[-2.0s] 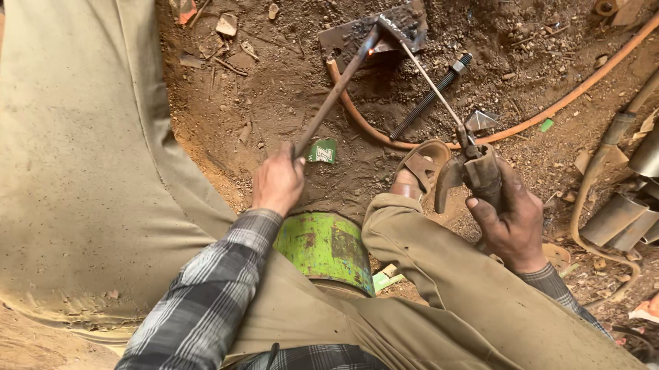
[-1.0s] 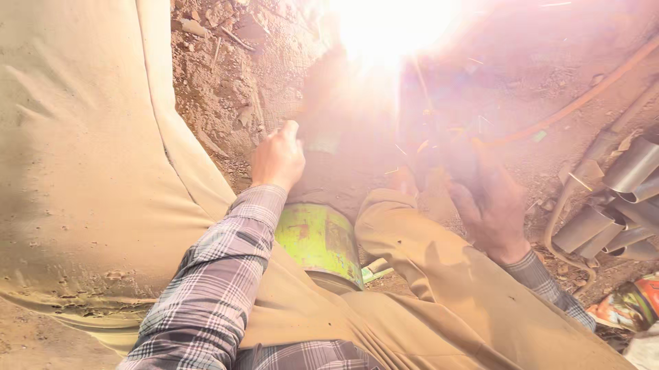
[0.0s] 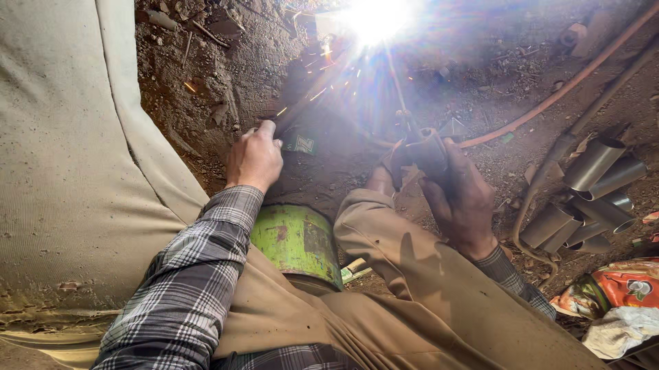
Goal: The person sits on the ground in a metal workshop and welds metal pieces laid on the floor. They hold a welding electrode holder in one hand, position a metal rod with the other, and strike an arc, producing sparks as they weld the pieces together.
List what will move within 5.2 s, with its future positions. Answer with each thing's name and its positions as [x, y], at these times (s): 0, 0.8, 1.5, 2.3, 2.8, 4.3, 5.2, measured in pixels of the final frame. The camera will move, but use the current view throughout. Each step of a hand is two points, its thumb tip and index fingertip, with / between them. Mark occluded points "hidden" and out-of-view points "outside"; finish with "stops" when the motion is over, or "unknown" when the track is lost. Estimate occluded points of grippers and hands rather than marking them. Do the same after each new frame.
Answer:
right hand: [424, 178]/[449, 136] [427, 178]/[447, 138] [424, 175]/[448, 131] [428, 173]/[450, 129] [425, 172]/[449, 127] [426, 168]/[446, 125] [410, 181]/[431, 142]

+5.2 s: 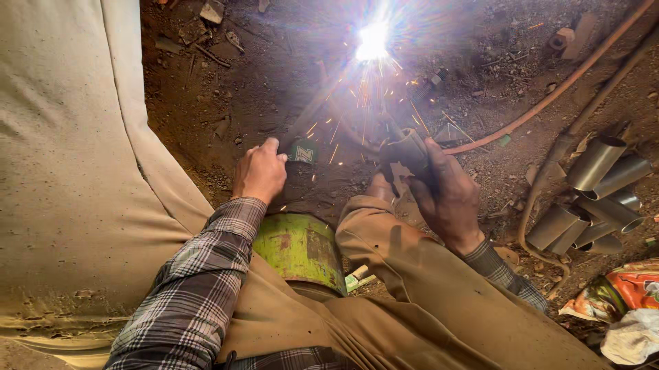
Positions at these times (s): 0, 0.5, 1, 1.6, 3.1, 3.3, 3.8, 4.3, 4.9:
steel rod with welded end piece: [312, 108] [311, 109] [312, 109] [313, 108] [307, 118] [307, 120] [305, 129] [296, 140] [302, 121]
welding electrode holder: [411, 153] [410, 153] [411, 151] [411, 150] [400, 160] [398, 162] [391, 169] [382, 180] [405, 157]
right hand: [404, 186]/[421, 147] [409, 179]/[429, 137] [412, 177]/[429, 135] [410, 175]/[431, 134] [398, 182]/[413, 144] [397, 184]/[411, 146] [390, 190]/[402, 160] [382, 195]/[396, 159] [401, 177]/[421, 139]

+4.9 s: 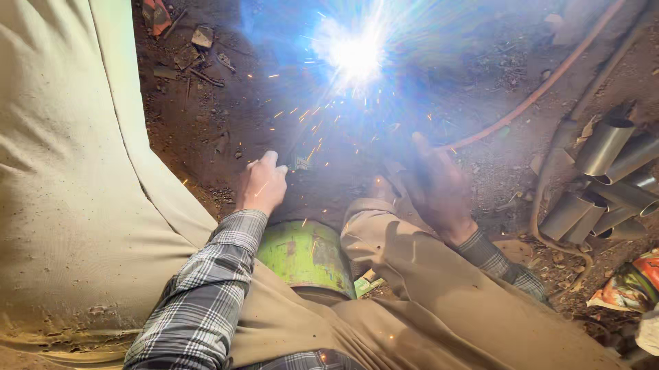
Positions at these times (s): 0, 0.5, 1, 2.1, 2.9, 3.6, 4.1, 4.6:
steel rod with welded end piece: [301, 125] [297, 126] [292, 131] [281, 109] stops
welding electrode holder: [403, 151] [397, 149] [401, 151] [381, 145] stops
left hand: [284, 167]/[274, 164] [284, 167]/[273, 163] [280, 168]/[270, 161] [266, 162]/[253, 158] stops
right hand: [401, 173]/[417, 132] [394, 170]/[412, 132] [393, 171]/[412, 133] [382, 165]/[395, 128] stops

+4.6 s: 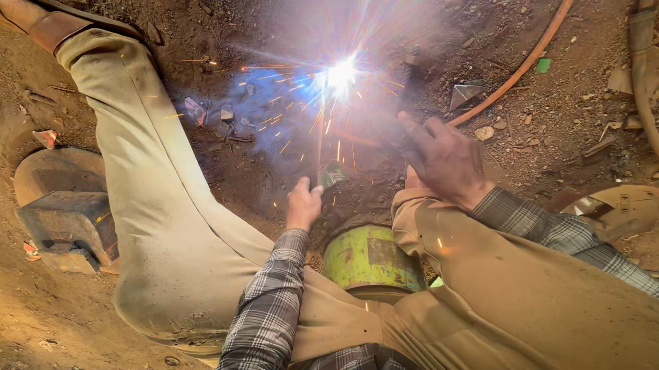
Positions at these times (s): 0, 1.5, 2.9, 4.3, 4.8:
steel rod with welded end piece: [319, 136] [320, 132] [378, 113] [372, 115] [381, 120]
welding electrode holder: [391, 133] [390, 129] [441, 120] [391, 108] [391, 109]
left hand: [320, 186]/[310, 183] [321, 186]/[313, 184] [409, 185]/[397, 171] [393, 186]/[390, 178] [401, 183]/[399, 179]
right hand: [403, 152]/[401, 114] [404, 149]/[404, 112] [449, 159]/[455, 119] [403, 141]/[402, 98] [404, 143]/[403, 105]

